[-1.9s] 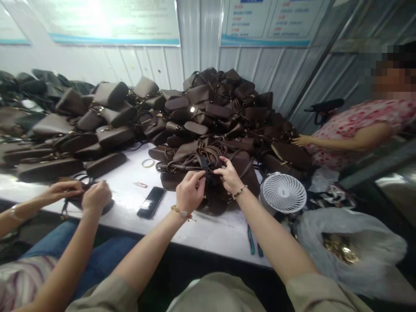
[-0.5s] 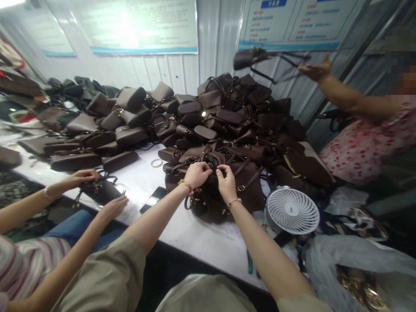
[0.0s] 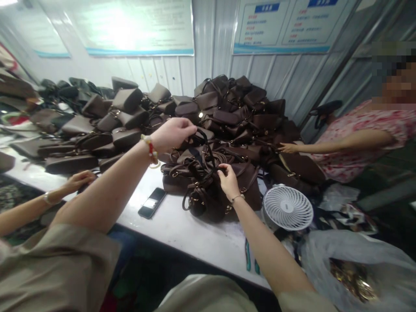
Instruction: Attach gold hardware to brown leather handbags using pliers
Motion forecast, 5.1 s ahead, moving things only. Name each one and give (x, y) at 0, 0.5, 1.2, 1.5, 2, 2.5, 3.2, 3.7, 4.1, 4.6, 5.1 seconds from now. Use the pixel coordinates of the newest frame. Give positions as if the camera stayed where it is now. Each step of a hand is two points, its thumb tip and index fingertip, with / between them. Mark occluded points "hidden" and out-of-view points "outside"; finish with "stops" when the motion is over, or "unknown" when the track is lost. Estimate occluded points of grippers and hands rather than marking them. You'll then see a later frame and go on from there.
black tie strap: (205, 146) (228, 160) (244, 105) (230, 98) (285, 157) (341, 216) hidden hidden hidden hidden hidden
brown leather handbag: (248, 185) (248, 185) (248, 185) (248, 185) (248, 185) (248, 185) (255, 191) (258, 162) (216, 228) (216, 228) (205, 227)
left hand: (196, 129)/(192, 135) (221, 177)/(219, 156) (212, 171)/(205, 154) (203, 174)/(198, 159) (192, 168)/(189, 157) (204, 214)/(194, 195) (179, 193)/(157, 185) (191, 182)/(179, 168) (187, 217)/(188, 208) (203, 225)/(202, 223) (208, 242)/(210, 236)
right hand: (220, 171)/(219, 167) (237, 152)/(237, 155) (257, 86)/(255, 88) (239, 73)/(241, 76) unknown

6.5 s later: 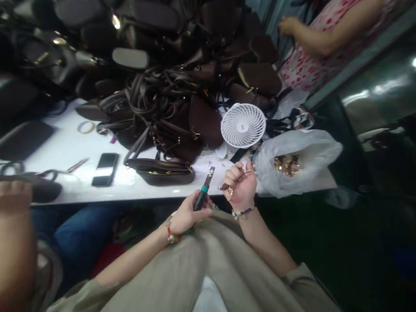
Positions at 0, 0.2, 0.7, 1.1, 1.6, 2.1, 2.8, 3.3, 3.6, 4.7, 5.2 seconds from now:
brown leather handbag: (165, 172) (165, 172) (165, 172) (164, 163) (166, 163) (175, 173) (176, 174) (178, 173) (181, 174) (188, 167) (187, 166)
green-handled pliers: (205, 188) (162, 195) (130, 188) (157, 169) (169, 160) (165, 173) (146, 191) (159, 186) (163, 185) (170, 178) (177, 177)
gold zipper pull with leather tab: (234, 184) (193, 200) (167, 190) (180, 172) (190, 167) (194, 175) (190, 185) (192, 185) (195, 185) (202, 176) (199, 178)
left hand: (214, 210)/(210, 199) (189, 204)/(181, 195) (164, 197)/(157, 192) (156, 185)/(161, 171) (163, 179)/(167, 169) (172, 197)/(177, 185) (155, 219)/(161, 196) (135, 204)/(153, 202) (139, 203)/(167, 198) (154, 197)/(171, 193) (158, 196)/(178, 188)
right hand: (250, 159)/(243, 173) (210, 171)/(207, 189) (157, 195)/(165, 186) (170, 177)/(175, 171) (179, 168)/(183, 167) (187, 174)/(186, 173) (186, 184)/(183, 183) (188, 184)/(185, 181) (192, 183)/(188, 180) (198, 176)/(197, 173) (196, 179)/(192, 178)

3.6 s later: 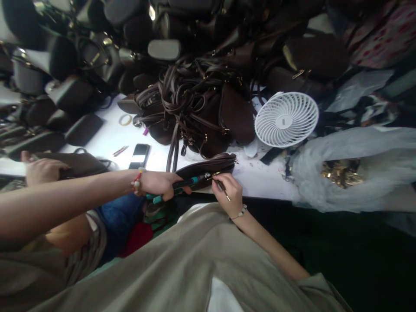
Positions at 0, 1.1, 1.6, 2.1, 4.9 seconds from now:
brown leather handbag: (205, 171) (213, 165) (212, 164) (214, 164) outside
green-handled pliers: (188, 183) (195, 177) (201, 176) (203, 178) (192, 166)
gold zipper pull with leather tab: (219, 185) (228, 176) (224, 178) (226, 179) hidden
left hand: (166, 198)/(190, 195) (179, 194)/(195, 191) (183, 192)/(201, 186) (191, 198)/(197, 191) (187, 180)/(193, 172)
right hand: (216, 182)/(212, 179) (223, 176)/(223, 173) (221, 178)/(217, 177) (222, 180)/(218, 178) outside

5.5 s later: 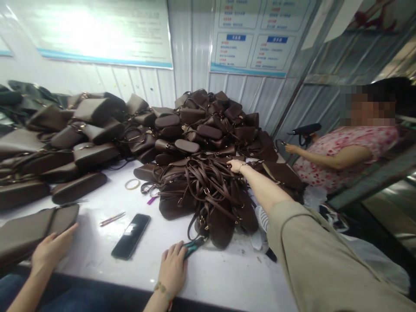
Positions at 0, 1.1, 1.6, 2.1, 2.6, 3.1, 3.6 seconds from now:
brown leather handbag: (224, 165) (221, 267) (215, 268) (211, 264) (214, 267) (228, 275) (225, 269)
green-handled pliers: (191, 248) (181, 255) stops
gold zipper pull with leather tab: hidden hidden hidden hidden (322, 272) (249, 304) (240, 286)
left hand: (182, 260)/(188, 249) (203, 281)/(205, 264) (218, 284)/(215, 274) (219, 281)/(214, 275) (219, 281)/(215, 273) (227, 296)/(224, 290) (232, 302)/(232, 288)
right hand: (230, 167)/(227, 163) (243, 268)/(239, 259) (271, 268)/(265, 257) (321, 269)/(318, 263) (319, 267)/(317, 259) (249, 299)/(244, 292) (236, 280)/(235, 277)

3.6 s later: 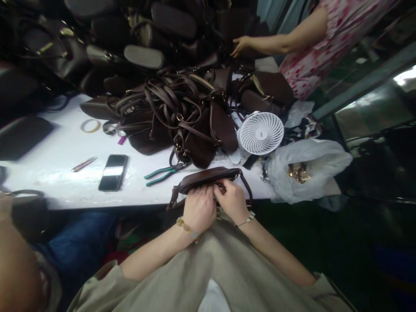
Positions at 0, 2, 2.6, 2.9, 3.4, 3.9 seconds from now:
green-handled pliers: (164, 173) (205, 199) (213, 196) (215, 201) stops
left hand: (213, 198)/(213, 190) (173, 215)/(189, 208) (181, 216)/(198, 208) (196, 232)/(203, 220) (201, 220)/(203, 213) (186, 220)/(198, 216)
right hand: (217, 185)/(216, 184) (218, 191)/(217, 190) (221, 191)/(219, 188) (224, 190)/(222, 186) (223, 191)/(219, 188) (223, 194)/(218, 192)

